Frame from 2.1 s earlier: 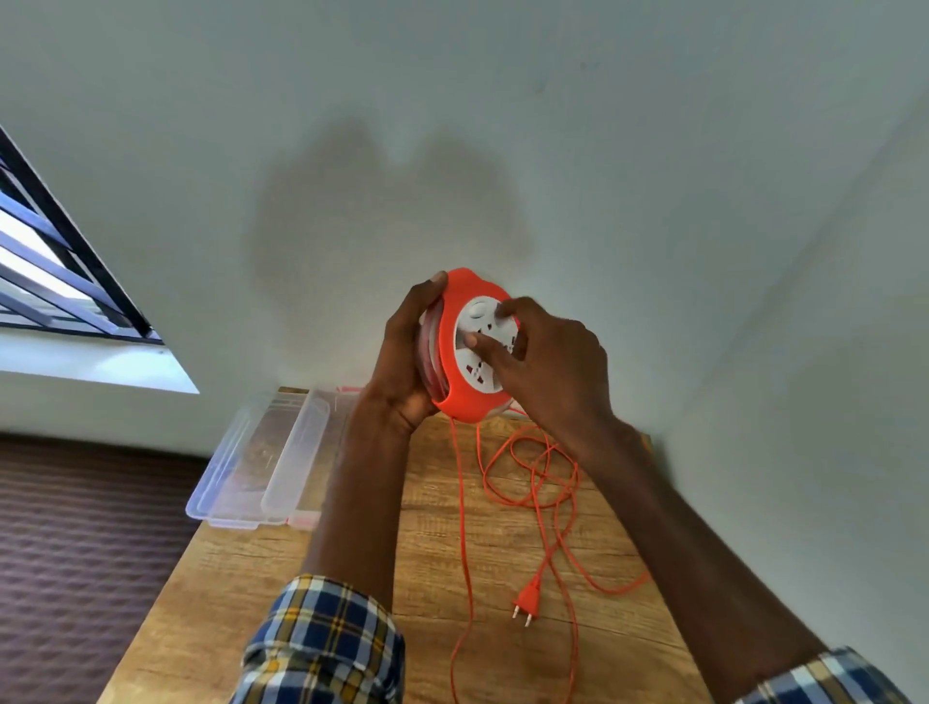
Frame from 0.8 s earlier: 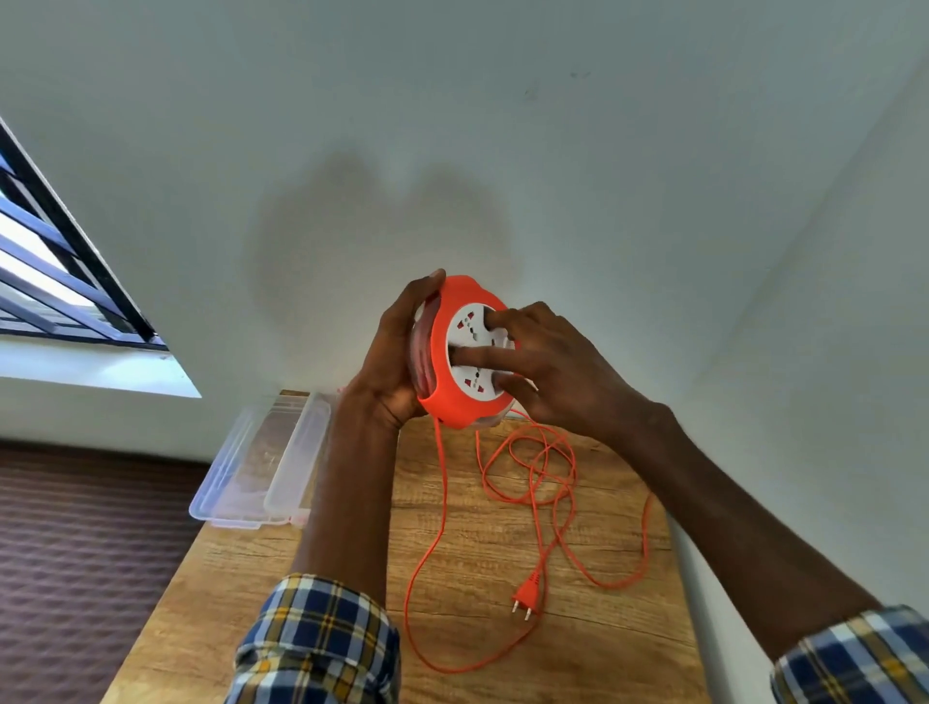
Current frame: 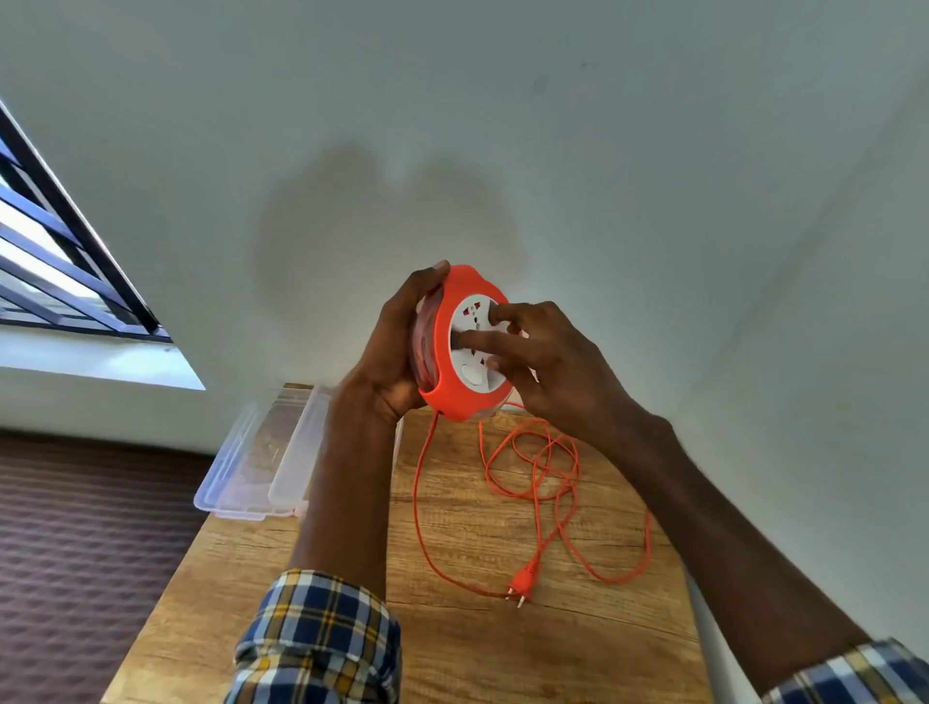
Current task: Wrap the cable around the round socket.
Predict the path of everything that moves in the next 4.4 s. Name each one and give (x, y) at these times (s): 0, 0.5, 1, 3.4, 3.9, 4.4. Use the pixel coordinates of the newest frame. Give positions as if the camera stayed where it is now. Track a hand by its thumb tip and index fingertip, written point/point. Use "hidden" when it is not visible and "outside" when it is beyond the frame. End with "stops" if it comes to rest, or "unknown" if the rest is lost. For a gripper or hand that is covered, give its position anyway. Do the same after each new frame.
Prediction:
orange and white round socket reel: (464, 343) (471, 344) (473, 350) hidden hidden (420, 300)
orange cable with plug: (534, 505) (526, 495) (530, 497) (602, 435) (572, 460) (550, 479)
right hand: (496, 361)/(463, 330) (478, 337)/(497, 304) (504, 375)/(470, 345) (650, 373)/(612, 363) unknown

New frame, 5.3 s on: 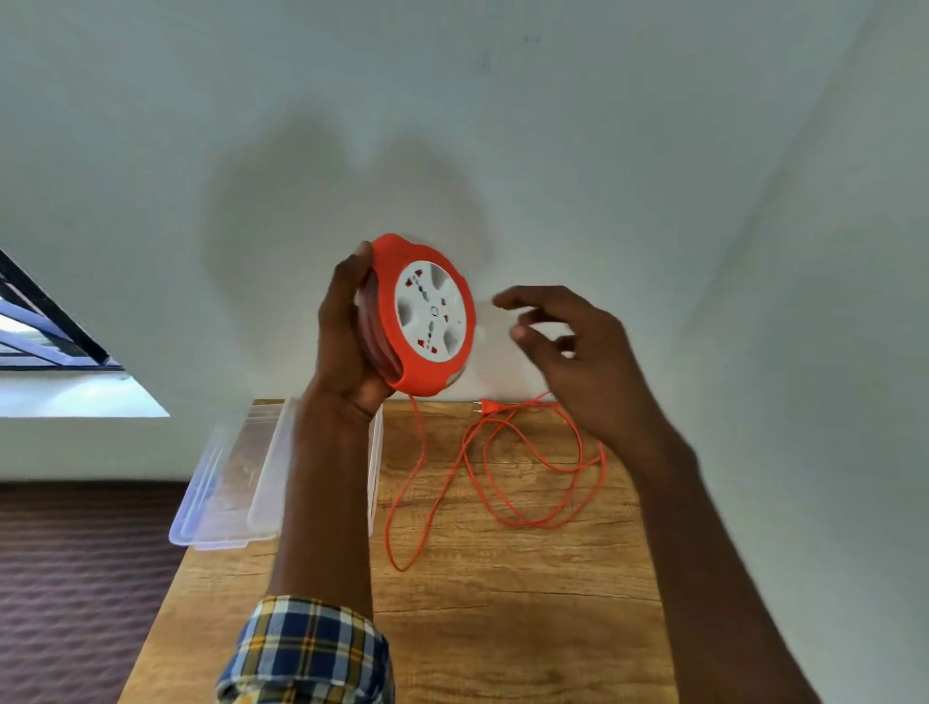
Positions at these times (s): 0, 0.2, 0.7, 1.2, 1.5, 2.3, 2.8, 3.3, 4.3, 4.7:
orange and white round socket reel: (417, 315) (446, 329) (432, 321) (460, 335) (487, 342) (513, 325) (516, 348) (521, 327) (516, 336) (516, 319)
orange cable with plug: (501, 476) (501, 476) (479, 491) (481, 482) (535, 481) (585, 481) (569, 483) (576, 470) (563, 474) (568, 479)
left hand: (371, 256)/(426, 268) (412, 257)/(464, 280) (382, 252)/(446, 267) (433, 251)/(484, 283) (456, 254)/(516, 292) (468, 254)/(520, 272) (484, 269)/(533, 300) (482, 253)/(539, 280) (491, 268)/(529, 296) (478, 250)/(530, 275)
right hand: (519, 331)/(503, 301) (480, 358)/(442, 315) (468, 342)/(423, 299) (472, 334)/(490, 298) (521, 369)/(493, 329) (540, 339)/(538, 299) (548, 373)/(519, 336) (528, 332)/(545, 284) (532, 366)/(522, 313) (514, 348)/(557, 279)

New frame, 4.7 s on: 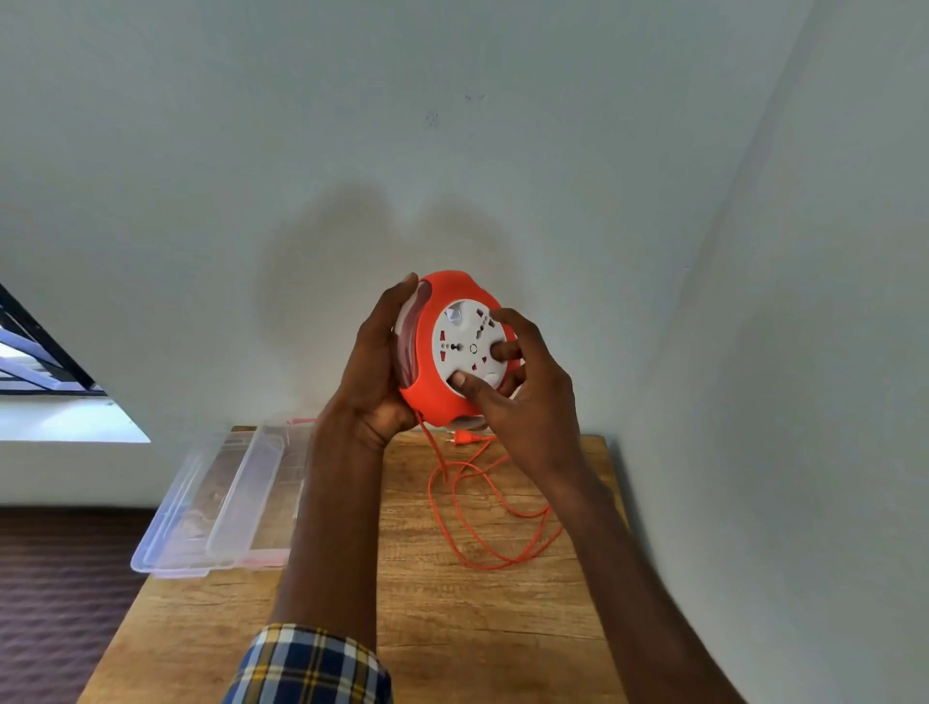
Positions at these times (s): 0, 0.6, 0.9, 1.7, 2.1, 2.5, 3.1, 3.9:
orange and white round socket reel: (457, 348) (464, 353) (470, 349) (463, 353) (487, 360) (485, 362) (487, 364) (473, 373)
orange cable with plug: (491, 505) (494, 500) (490, 500) (494, 503) (490, 508) (501, 511) (474, 515) (483, 521)
left hand: (419, 283)/(476, 307) (439, 287)/(482, 312) (443, 289)/(485, 309) (427, 288)/(482, 308) (458, 294)/(506, 320) (453, 295)/(500, 322) (453, 297)/(506, 321) (438, 303)/(494, 333)
right hand: (454, 375)/(496, 311) (465, 388)/(483, 321) (467, 377)/(495, 309) (481, 390)/(483, 332) (477, 357)/(527, 341) (513, 399)/(494, 344) (480, 363)/(539, 355) (502, 404)/(470, 379)

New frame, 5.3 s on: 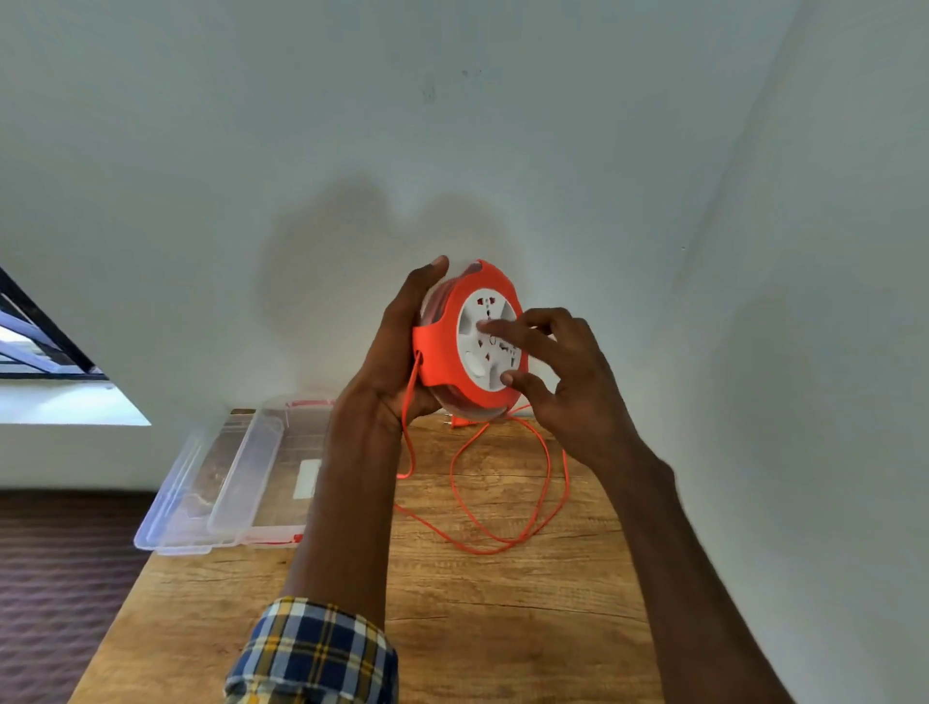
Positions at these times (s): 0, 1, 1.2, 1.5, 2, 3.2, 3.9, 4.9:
orange and white round socket reel: (472, 341) (466, 345) (464, 342) (465, 342) (473, 351) (471, 352) (479, 361) (470, 365)
orange cable with plug: (482, 496) (482, 502) (479, 501) (480, 499) (476, 502) (472, 506) (451, 505) (427, 505)
left hand: (445, 272)/(498, 297) (448, 275)/(493, 298) (435, 274)/(485, 295) (442, 276)/(487, 292) (457, 282)/(501, 307) (456, 283)/(500, 304) (468, 290)/(508, 308) (466, 291)/(499, 312)
right hand: (507, 377)/(495, 324) (495, 378)/(491, 320) (493, 377)/(493, 327) (477, 382)/(476, 329) (485, 383)/(492, 323) (489, 360)/(508, 322) (480, 355)/(511, 329) (470, 369)/(503, 326)

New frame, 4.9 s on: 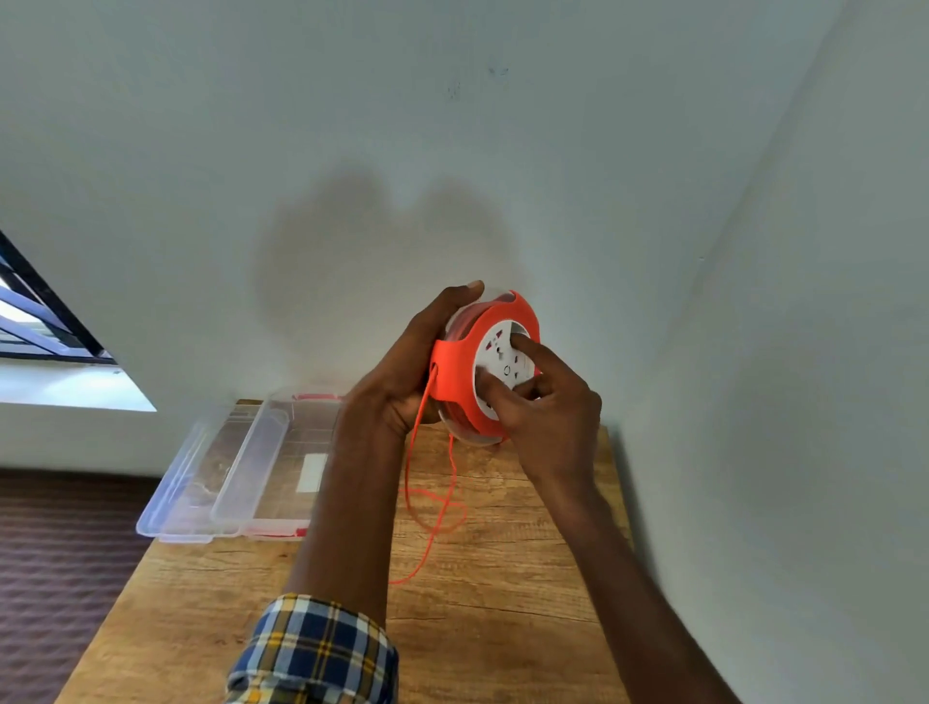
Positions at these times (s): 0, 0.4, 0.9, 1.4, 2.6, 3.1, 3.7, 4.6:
orange and white round socket reel: (485, 366) (488, 357) (486, 366) (491, 371) (482, 357) (480, 354) (514, 361) (485, 356)
orange cable with plug: (436, 505) (435, 513) (433, 518) (431, 511) (427, 486) (428, 482) (455, 480) (438, 474)
left hand: (485, 291)/(516, 314) (471, 287)/(517, 308) (471, 296)/(516, 331) (496, 298)/(528, 333) (467, 290)/(511, 316) (471, 286)/(509, 314) (522, 305)/(547, 323) (471, 287)/(516, 317)
right hand: (486, 371)/(519, 329) (497, 376)/(525, 324) (523, 395)/(493, 366) (495, 403)/(505, 349) (518, 392)/(488, 370) (494, 388)/(496, 335) (540, 348)/(526, 368) (510, 406)/(486, 360)

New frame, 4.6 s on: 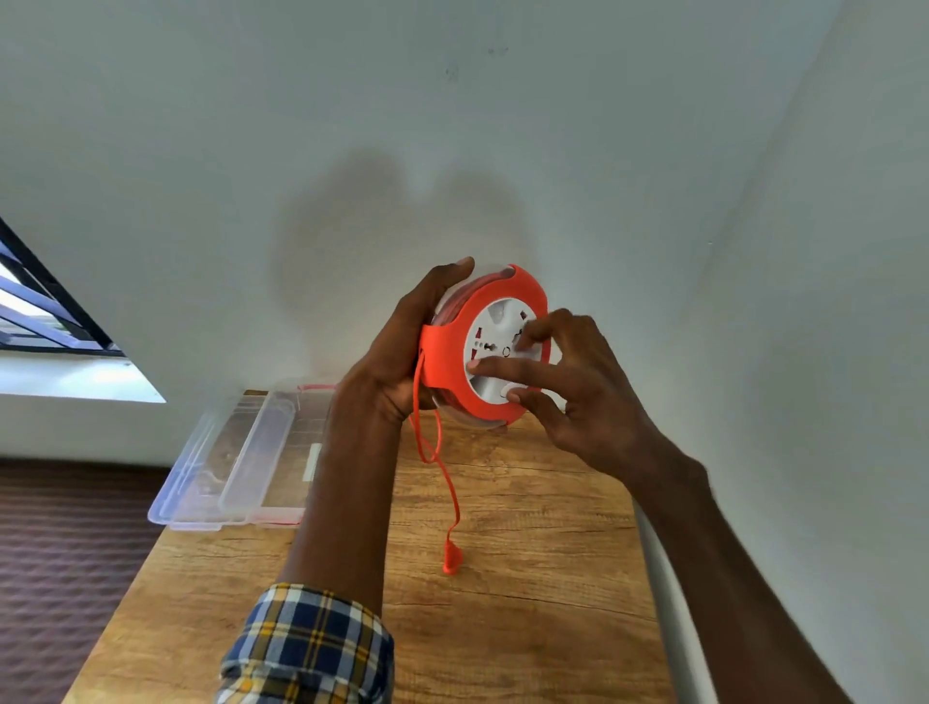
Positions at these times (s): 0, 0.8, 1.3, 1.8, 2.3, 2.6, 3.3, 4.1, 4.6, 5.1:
orange and white round socket reel: (485, 344) (453, 338) (469, 350) (475, 344) (480, 347) (481, 335) (515, 346) (502, 338) (508, 334) (493, 339)
orange cable with plug: (438, 463) (415, 465) (419, 463) (430, 456) (435, 454) (435, 453) (478, 477) (467, 462) (475, 461) (453, 460)
right hand: (510, 395)/(485, 348) (495, 371)/(445, 347) (496, 374)/(467, 354) (511, 367)/(479, 357) (483, 388)/(497, 314) (483, 370)/(518, 301) (543, 330)/(516, 358) (496, 362)/(529, 301) (540, 320)/(539, 345) (504, 380)/(530, 300)

